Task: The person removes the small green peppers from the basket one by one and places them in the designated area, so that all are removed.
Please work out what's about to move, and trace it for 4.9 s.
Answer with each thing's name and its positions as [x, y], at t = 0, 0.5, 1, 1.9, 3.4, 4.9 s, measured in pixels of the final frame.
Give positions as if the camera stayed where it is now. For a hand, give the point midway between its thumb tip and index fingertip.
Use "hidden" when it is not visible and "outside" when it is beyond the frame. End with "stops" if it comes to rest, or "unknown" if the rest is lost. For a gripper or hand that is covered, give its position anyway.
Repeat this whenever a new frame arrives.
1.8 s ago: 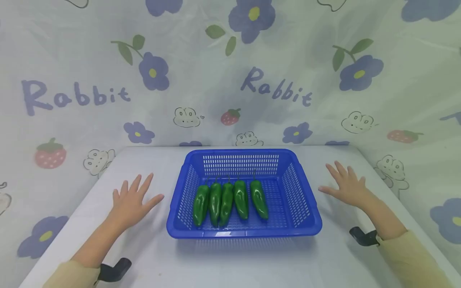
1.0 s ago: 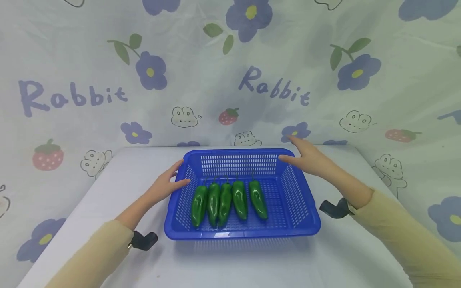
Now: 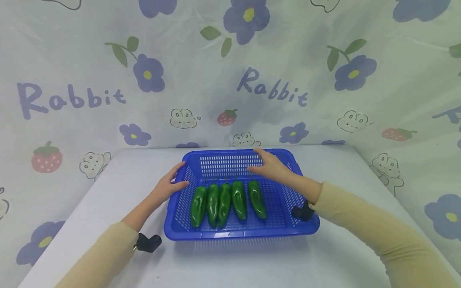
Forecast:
small green pepper: [256, 199] [256, 199] [256, 199] [256, 201] [252, 189] [296, 161]
right hand: [243, 159] [242, 172] [243, 180] [241, 189] [237, 176] [286, 143]

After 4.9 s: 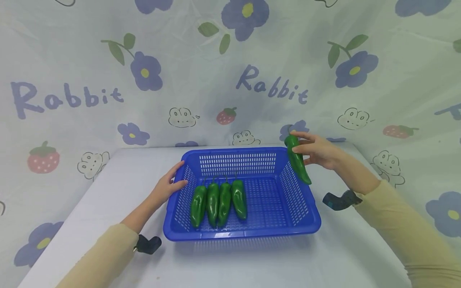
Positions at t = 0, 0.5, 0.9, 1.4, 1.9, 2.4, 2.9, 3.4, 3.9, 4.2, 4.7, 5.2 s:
small green pepper: [297, 159] [311, 158] [315, 159] [317, 161] [317, 163] [316, 167] [313, 172] stops
right hand: [286, 141] [300, 140] [305, 142] [309, 145] [309, 148] [307, 153] [304, 159] [304, 162] [304, 163] [303, 163] [307, 162] [311, 150]

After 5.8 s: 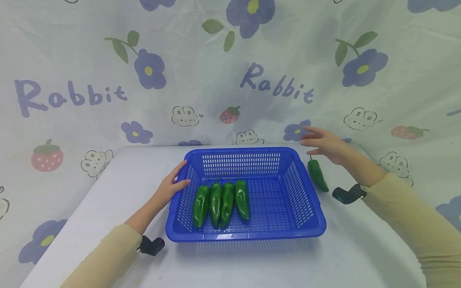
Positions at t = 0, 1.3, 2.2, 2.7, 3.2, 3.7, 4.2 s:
small green pepper: [242, 200] [242, 200] [242, 200] [242, 200] [241, 201] [244, 192] [264, 168]
right hand: [296, 135] [237, 167] [229, 189] [228, 191] [228, 191] [231, 182] [255, 155]

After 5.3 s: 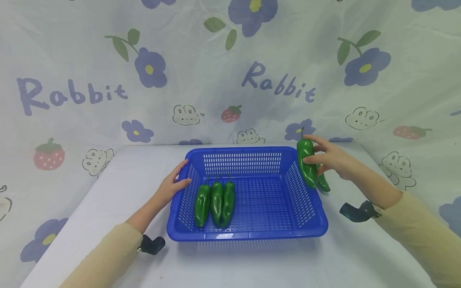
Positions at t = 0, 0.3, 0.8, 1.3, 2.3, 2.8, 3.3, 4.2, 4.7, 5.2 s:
small green pepper: [307, 163] [316, 162] [331, 162] [336, 163] [332, 171] [331, 173] [331, 173] [333, 173] [329, 174] [328, 173]
right hand: [298, 148] [309, 147] [323, 148] [329, 151] [326, 162] [324, 165] stops

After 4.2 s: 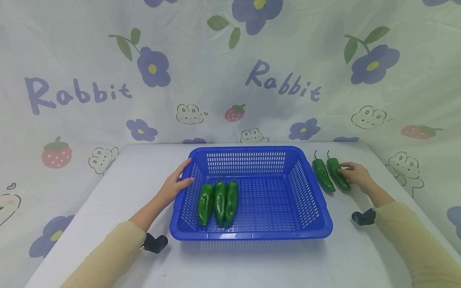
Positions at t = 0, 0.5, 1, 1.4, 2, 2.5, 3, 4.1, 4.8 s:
right hand: [335, 168] [331, 169] [333, 166] [334, 153] [309, 141] [276, 143] [249, 154] [225, 186] [221, 190]

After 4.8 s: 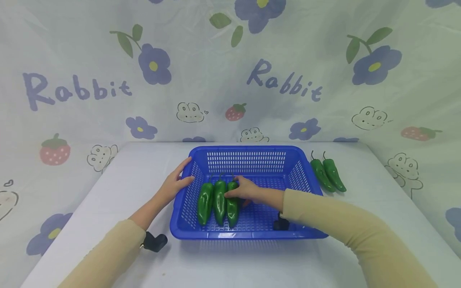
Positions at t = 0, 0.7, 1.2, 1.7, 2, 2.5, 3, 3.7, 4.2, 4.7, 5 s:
small green pepper: [233, 204] [239, 205] [244, 196] [255, 185] [264, 181] [287, 169] [306, 161] [338, 154] [350, 160] [350, 167] [348, 169]
right hand: [221, 190] [224, 195] [229, 183] [239, 171] [249, 165] [273, 152] [293, 141] [325, 136] [338, 143] [340, 151] [340, 153]

